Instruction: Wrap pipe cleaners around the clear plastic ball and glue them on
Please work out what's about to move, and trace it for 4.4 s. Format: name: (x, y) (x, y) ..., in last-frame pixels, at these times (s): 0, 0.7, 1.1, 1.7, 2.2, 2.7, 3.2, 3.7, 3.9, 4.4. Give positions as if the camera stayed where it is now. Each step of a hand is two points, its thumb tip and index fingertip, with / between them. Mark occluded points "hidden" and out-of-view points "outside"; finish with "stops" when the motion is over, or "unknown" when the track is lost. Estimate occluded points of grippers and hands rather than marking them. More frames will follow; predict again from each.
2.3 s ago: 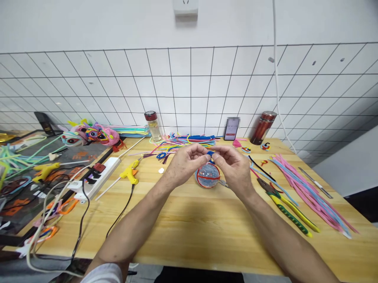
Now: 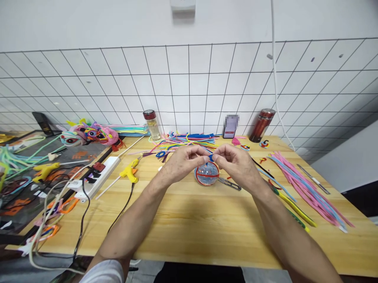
small blue pipe cleaner coil: (211, 158) (211, 153) (211, 157) (211, 153) (212, 157) (211, 152) (212, 155) (212, 151) (212, 150) (213, 154)
left hand: (211, 160)/(210, 160) (214, 156)/(208, 157) (211, 161)/(209, 163) (212, 157)/(209, 160) (211, 161)/(209, 163) (212, 154)/(206, 157) (212, 158)/(209, 161) (215, 152)/(210, 157) (215, 151)/(209, 156) (215, 155)/(210, 160)

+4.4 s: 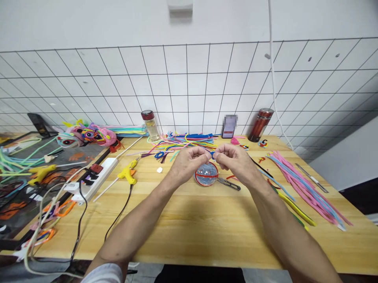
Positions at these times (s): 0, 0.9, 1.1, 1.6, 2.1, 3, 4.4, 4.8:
left hand: (214, 156)/(208, 160) (210, 153)/(211, 153) (210, 155)/(211, 154) (210, 156)/(211, 159) (205, 156)/(208, 159) (208, 154)/(210, 157) (214, 152)/(207, 154) (215, 155)/(210, 154)

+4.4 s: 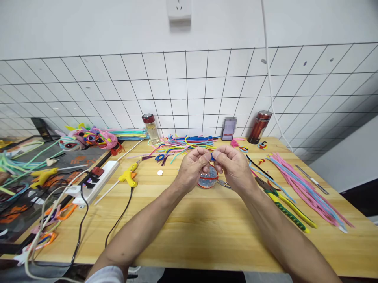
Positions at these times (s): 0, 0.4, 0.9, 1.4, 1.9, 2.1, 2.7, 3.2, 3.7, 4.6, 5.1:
left hand: (213, 154)/(207, 156) (214, 157)/(210, 156) (214, 160)/(211, 153) (214, 160)/(212, 157) (215, 160)/(213, 157) (214, 159)/(212, 157) (210, 155)/(208, 154) (214, 156)/(208, 157) (215, 160)/(210, 158) (210, 158)/(204, 157) (210, 165)/(206, 163)
right hand: (212, 151)/(214, 156) (213, 152)/(215, 157) (214, 152)/(215, 157) (215, 155)/(217, 159) (216, 155)/(218, 161) (215, 155)/(214, 155) (213, 158)/(212, 153) (213, 157)/(213, 153) (215, 158)/(216, 158) (212, 157)/(211, 157) (215, 160)/(209, 161)

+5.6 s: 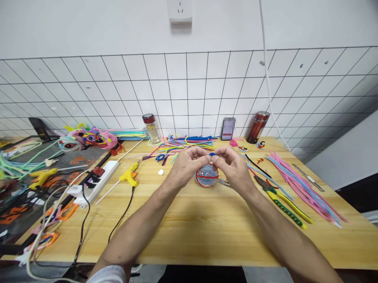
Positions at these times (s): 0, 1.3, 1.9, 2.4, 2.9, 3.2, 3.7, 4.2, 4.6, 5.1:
small blue pipe cleaner coil: (211, 155) (212, 152) (213, 155) (213, 154) (213, 154) (213, 152) (213, 153) (213, 154) (227, 168) (190, 180)
left hand: (216, 157)/(208, 159) (213, 151)/(209, 157) (216, 154)/(211, 158) (217, 153)/(210, 158) (215, 153)/(210, 157) (214, 152)/(210, 157) (212, 152)/(207, 157) (218, 155)/(209, 160) (231, 168)/(219, 171) (193, 181)/(187, 182)
right hand: (211, 157)/(214, 157) (215, 151)/(215, 153) (214, 153)/(217, 157) (214, 154)/(217, 157) (213, 153)/(215, 156) (214, 152)/(215, 155) (215, 151)/(215, 154) (215, 155)/(213, 154) (231, 166)/(225, 161) (250, 167)/(246, 163)

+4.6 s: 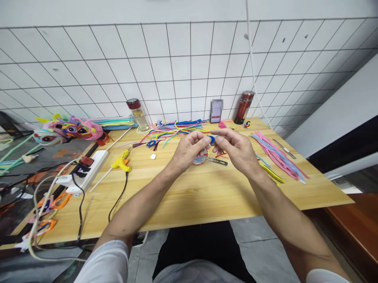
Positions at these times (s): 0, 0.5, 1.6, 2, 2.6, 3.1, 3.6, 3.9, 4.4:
small blue pipe cleaner coil: (212, 139) (181, 157) (180, 177) (177, 175) (145, 154) hidden hidden hidden hidden
left hand: (215, 137)/(205, 143) (183, 156)/(178, 159) (179, 179)/(180, 178) (176, 176)/(177, 174) (142, 156)/(145, 153) (149, 162)/(150, 154) (149, 161)/(147, 155) (149, 161)/(149, 153) (149, 158)/(149, 152)
right hand: (215, 136)/(211, 134) (235, 142)/(232, 139) (229, 150)/(227, 147) (228, 150)/(226, 147) (228, 150)/(227, 148) (227, 151)/(226, 149) stops

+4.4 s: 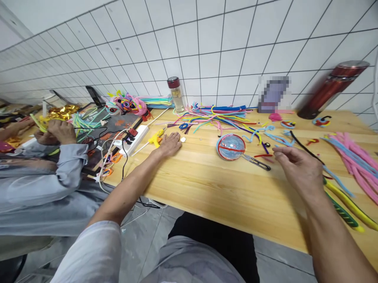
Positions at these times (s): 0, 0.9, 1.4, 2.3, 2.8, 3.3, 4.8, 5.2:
short black pipe cleaner: (219, 136) (219, 137) (219, 127) (257, 132) (272, 153) (271, 162) (256, 149) (251, 157)
left hand: (180, 141)/(180, 135) (216, 137)/(221, 136) (214, 129)/(217, 128) (251, 133)/(249, 135) (265, 147)/(262, 151) (266, 164)/(266, 158) (243, 153)/(240, 157) (242, 159)/(238, 162)
right hand: (275, 152)/(271, 151) (268, 152)/(269, 154) (267, 152)/(269, 155) (263, 138)/(275, 128) (272, 157)/(270, 159) (277, 164)/(272, 165) (269, 149)/(267, 150) (268, 158)/(255, 155)

